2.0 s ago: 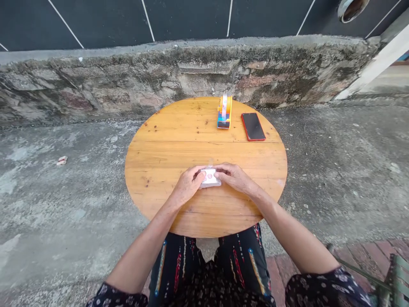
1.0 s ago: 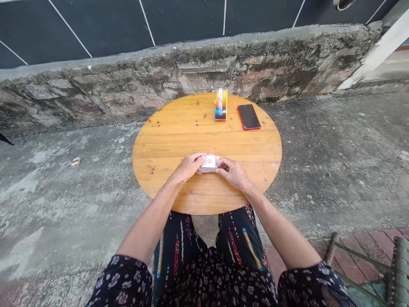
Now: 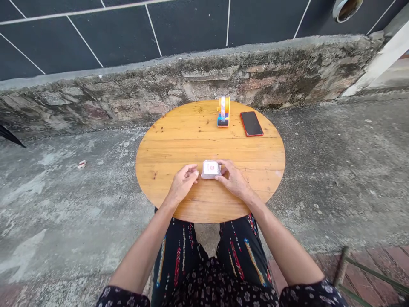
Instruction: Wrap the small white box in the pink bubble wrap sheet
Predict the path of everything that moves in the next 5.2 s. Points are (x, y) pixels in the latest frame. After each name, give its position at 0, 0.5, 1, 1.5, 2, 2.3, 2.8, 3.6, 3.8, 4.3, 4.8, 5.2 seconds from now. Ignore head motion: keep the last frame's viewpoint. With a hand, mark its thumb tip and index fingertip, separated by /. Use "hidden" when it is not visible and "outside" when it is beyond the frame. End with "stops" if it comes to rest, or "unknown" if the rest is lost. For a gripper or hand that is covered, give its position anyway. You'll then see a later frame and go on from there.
left hand: (199, 171)/(198, 165) (202, 177)/(203, 169) (207, 172)/(209, 164) (207, 172)/(209, 165) (207, 173)/(210, 165) (207, 173)/(210, 165) stops
right hand: (217, 176)/(215, 163) (218, 178)/(215, 164) (218, 180)/(215, 166) (221, 174)/(220, 162) (214, 159)/(213, 157) (211, 161)/(210, 160) (212, 158)/(212, 162) (213, 160)/(213, 164) (213, 162)/(211, 165) (213, 164)/(208, 168) (214, 166)/(212, 169) (219, 160)/(214, 160)

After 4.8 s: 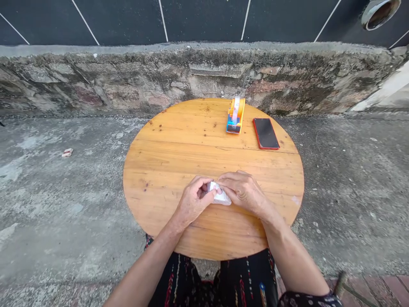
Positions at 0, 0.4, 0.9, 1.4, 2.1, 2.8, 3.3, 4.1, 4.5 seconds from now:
left hand: (214, 190)/(215, 183) (214, 190)/(215, 182) (214, 189)/(215, 182) (214, 190)/(214, 182) (214, 190)/(215, 182) (214, 189)/(215, 182) (214, 189)/(214, 181) (209, 188)/(209, 178) (199, 181)/(201, 176)
right hand: (221, 186)/(217, 189) (229, 181)/(222, 180) (225, 182)/(217, 182) unknown

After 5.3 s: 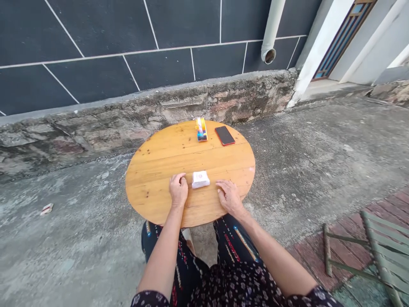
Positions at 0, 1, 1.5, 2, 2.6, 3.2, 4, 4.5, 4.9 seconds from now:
left hand: (182, 179)/(186, 176) (190, 179)/(191, 172) (183, 178)/(190, 170) (185, 176)/(186, 170) (193, 178)/(191, 170) (192, 183)/(190, 175) (196, 183)/(196, 175) stops
right hand: (220, 191)/(214, 185) (199, 181)/(202, 170) (204, 175)/(206, 166) (213, 166)/(210, 160) (200, 170)/(200, 163) (206, 161)/(203, 161) (193, 165)/(195, 167) stops

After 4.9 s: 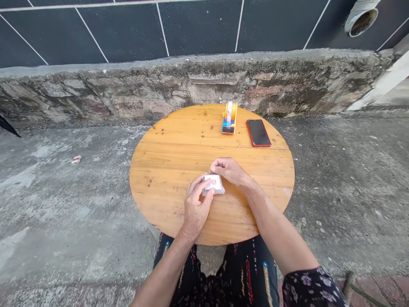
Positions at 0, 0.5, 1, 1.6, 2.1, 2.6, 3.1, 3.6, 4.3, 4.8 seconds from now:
left hand: (211, 190)/(212, 181) (211, 189)/(213, 181) (211, 187)/(213, 180) (211, 187)/(214, 179) (211, 187)/(213, 180) (211, 187)/(213, 180) (211, 187)/(213, 180) (211, 188)/(213, 179) (211, 188)/(211, 178) (213, 190)/(202, 172)
right hand: (211, 169)/(212, 173) (213, 172)/(214, 175) (214, 172)/(211, 177) (215, 173)/(210, 177) (217, 172)/(212, 173) (218, 173)/(211, 177) (215, 174)/(209, 177) (215, 173)/(210, 176) (222, 162)/(219, 163) (223, 173)/(220, 170)

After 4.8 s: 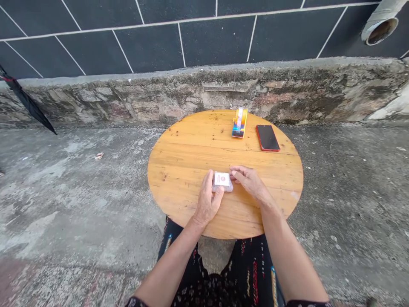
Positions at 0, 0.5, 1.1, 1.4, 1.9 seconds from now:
left hand: (221, 187)/(213, 170) (222, 188)/(212, 169) (221, 187)/(211, 169) (219, 186)/(212, 168) (195, 179)/(196, 170)
right hand: (232, 172)/(229, 170) (231, 171)/(229, 169) (235, 184)/(232, 176) (229, 189)/(231, 178) (241, 213)/(244, 198)

